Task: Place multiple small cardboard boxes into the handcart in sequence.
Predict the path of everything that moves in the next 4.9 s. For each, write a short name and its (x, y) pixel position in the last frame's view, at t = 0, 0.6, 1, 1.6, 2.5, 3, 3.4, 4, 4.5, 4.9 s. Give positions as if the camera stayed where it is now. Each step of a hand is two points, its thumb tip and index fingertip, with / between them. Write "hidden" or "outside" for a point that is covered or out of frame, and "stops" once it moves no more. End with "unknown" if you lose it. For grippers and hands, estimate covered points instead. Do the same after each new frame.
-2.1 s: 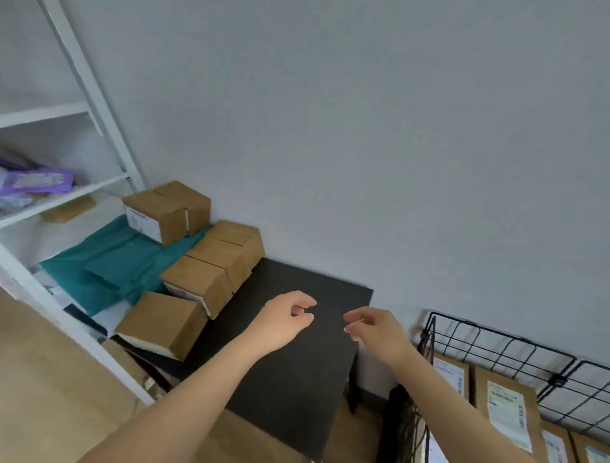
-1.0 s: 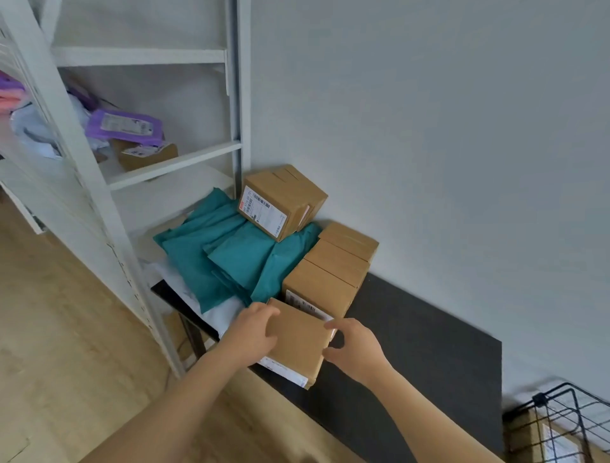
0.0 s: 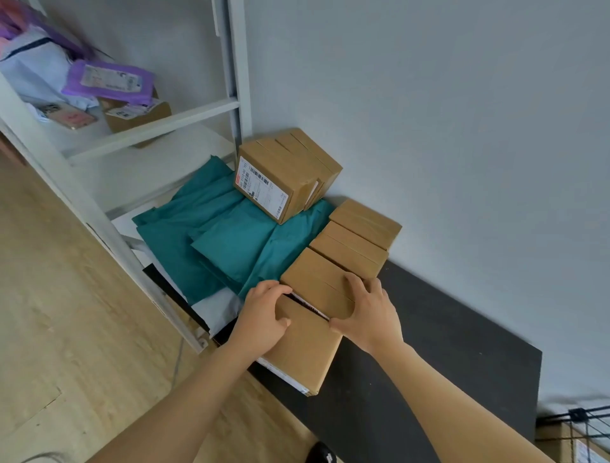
small cardboard box with white label: (319, 283) (361, 290) (441, 350) outside outside outside outside stops
left hand: (288, 312)/(292, 282) (329, 296)/(313, 270) (444, 347)/(437, 326) outside outside outside outside outside outside (417, 457)/(416, 400)
right hand: (326, 314)/(346, 269) (385, 317)/(415, 285) (488, 406)/(484, 384) outside outside outside outside outside outside (507, 451)/(483, 429)

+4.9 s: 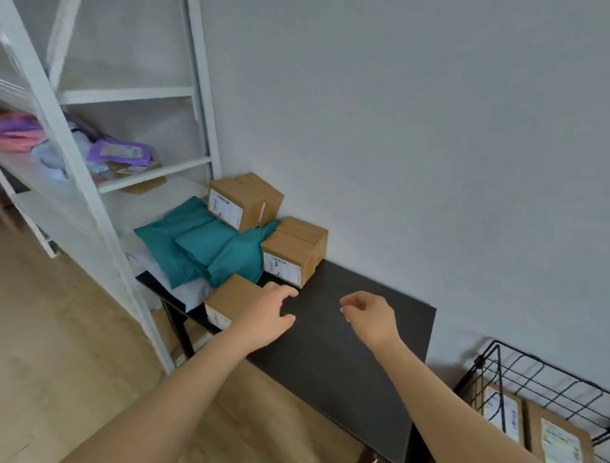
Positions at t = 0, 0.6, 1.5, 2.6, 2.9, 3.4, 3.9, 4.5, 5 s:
small cardboard box with red-tagged label: (289, 259) (289, 259) (285, 263) (343, 280) (396, 310) outside outside outside outside
left hand: (297, 310)/(300, 287) (271, 264)/(272, 245) (270, 253)/(264, 236) (329, 262)/(325, 256) (387, 290)/(376, 278) outside/(593, 434) outside outside outside
right hand: (349, 306)/(338, 300) (312, 252)/(308, 243) (287, 264)/(299, 247) (339, 282)/(344, 278) (398, 320)/(403, 313) outside outside outside outside

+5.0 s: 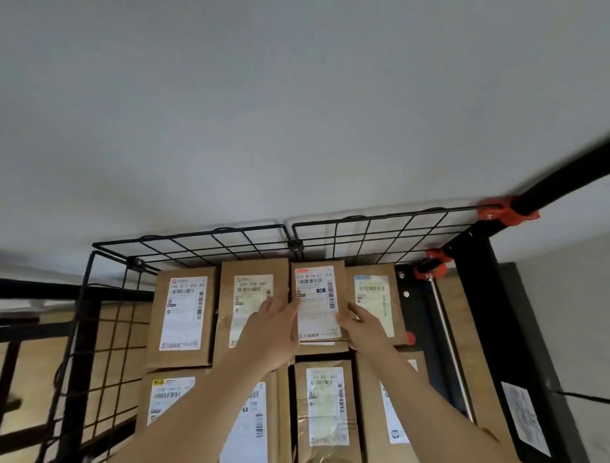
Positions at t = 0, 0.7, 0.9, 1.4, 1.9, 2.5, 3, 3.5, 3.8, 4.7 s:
left hand: (298, 329)/(300, 288) (255, 362)/(259, 315) (209, 383)/(217, 327) outside outside outside outside outside outside unknown
right hand: (335, 314)/(346, 302) (344, 339)/(342, 321) (321, 353)/(315, 327) outside outside outside outside outside outside unknown

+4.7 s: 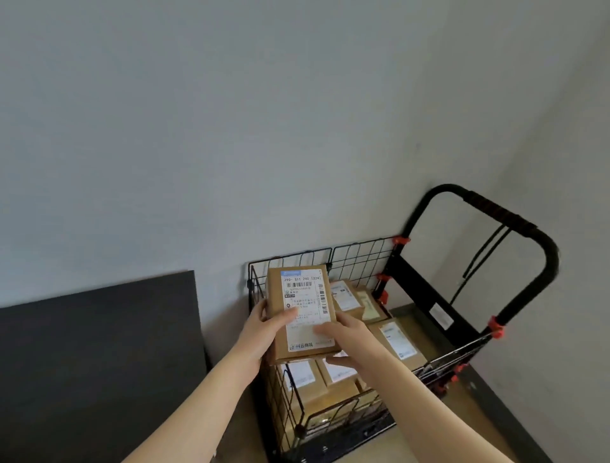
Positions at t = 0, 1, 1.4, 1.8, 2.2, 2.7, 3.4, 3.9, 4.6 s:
small cardboard box with blue-tagged label: (302, 312) (387, 266) (379, 279) (368, 290) stops
left hand: (299, 309)/(286, 296) (381, 259)/(375, 257) (375, 274)/(370, 275) (366, 290)/(367, 293) (356, 282)/(356, 278) (325, 290)/(331, 284) (154, 374)/(187, 340) outside outside
right hand: (315, 327)/(315, 315) (403, 265)/(401, 263) (395, 279)/(391, 276) (383, 296)/(378, 292) (385, 290)/(383, 289) (374, 288)/(365, 283) (232, 330)/(217, 325) (4, 341)/outside outside

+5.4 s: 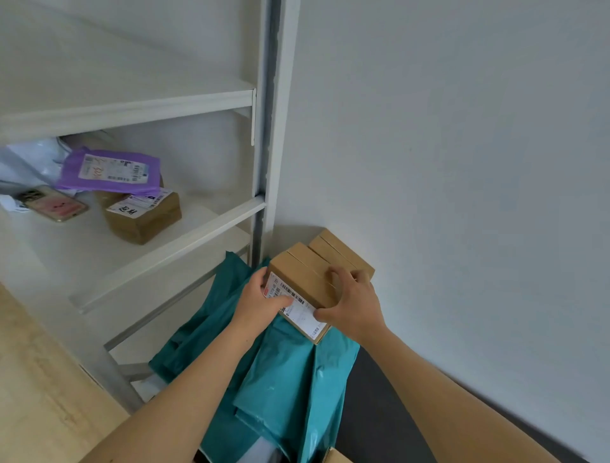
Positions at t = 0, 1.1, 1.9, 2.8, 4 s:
small cardboard box with red-tagged label: (303, 292) outside outside outside outside
left hand: (292, 299)/(276, 268) outside outside outside outside
right hand: (313, 308)/(328, 266) outside outside outside outside

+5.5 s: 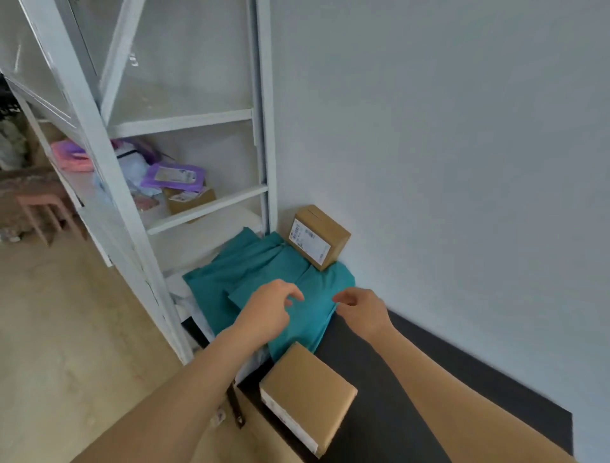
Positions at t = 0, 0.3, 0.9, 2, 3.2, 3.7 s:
small cardboard box with white label: (318, 237) (318, 237) (313, 233) (321, 231) outside outside
left hand: (271, 311)/(302, 297) (287, 265)/(297, 251) (297, 244)/(284, 228) (313, 224)/(305, 212) outside outside
right hand: (339, 306)/(331, 298) (336, 258)/(333, 250) (315, 238)/(331, 221) (325, 220)/(334, 218) outside unknown

